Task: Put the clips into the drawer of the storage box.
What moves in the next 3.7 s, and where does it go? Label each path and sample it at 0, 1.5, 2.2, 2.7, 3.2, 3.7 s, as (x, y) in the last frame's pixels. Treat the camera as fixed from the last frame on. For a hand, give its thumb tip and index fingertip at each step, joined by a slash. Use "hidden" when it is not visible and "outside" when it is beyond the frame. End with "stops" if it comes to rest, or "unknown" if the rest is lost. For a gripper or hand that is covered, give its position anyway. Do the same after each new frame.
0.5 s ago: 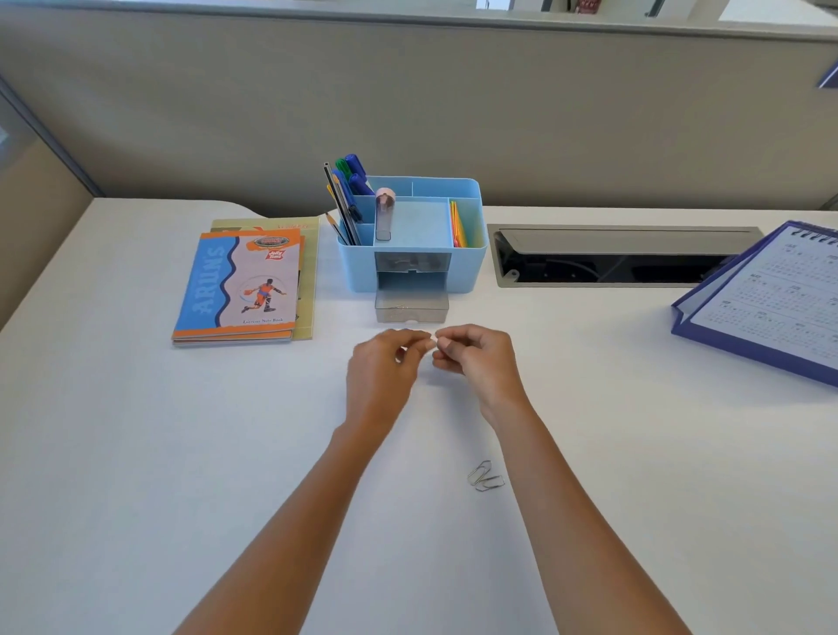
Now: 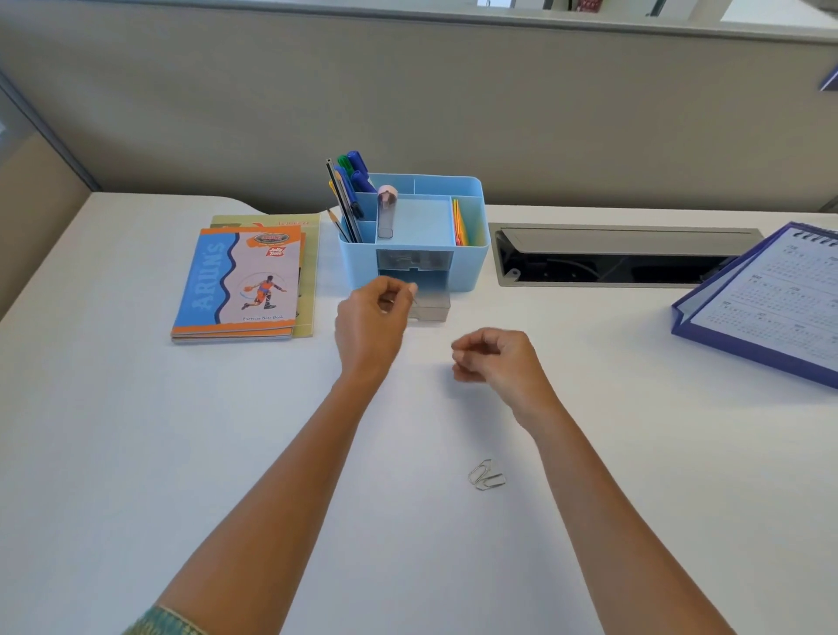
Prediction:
small clear plastic drawer: (419, 302) (419, 302) (419, 302) (419, 302) (415, 301) (415, 285)
metal paper clip: (479, 471) (411, 284) hidden hidden hidden hidden
metal paper clip: (491, 482) (491, 482) (438, 379) (419, 307) hidden hidden
left hand: (411, 281)/(408, 292) (398, 278)/(400, 275) (414, 316)/(416, 312) (401, 281)/(401, 290) (393, 291)/(360, 260) (392, 292)/(338, 252)
right hand: (461, 357)/(454, 350) (441, 352)/(442, 351) (449, 376)/(445, 373) (435, 314)/(446, 309) (437, 311)/(481, 264) (439, 297)/(479, 259)

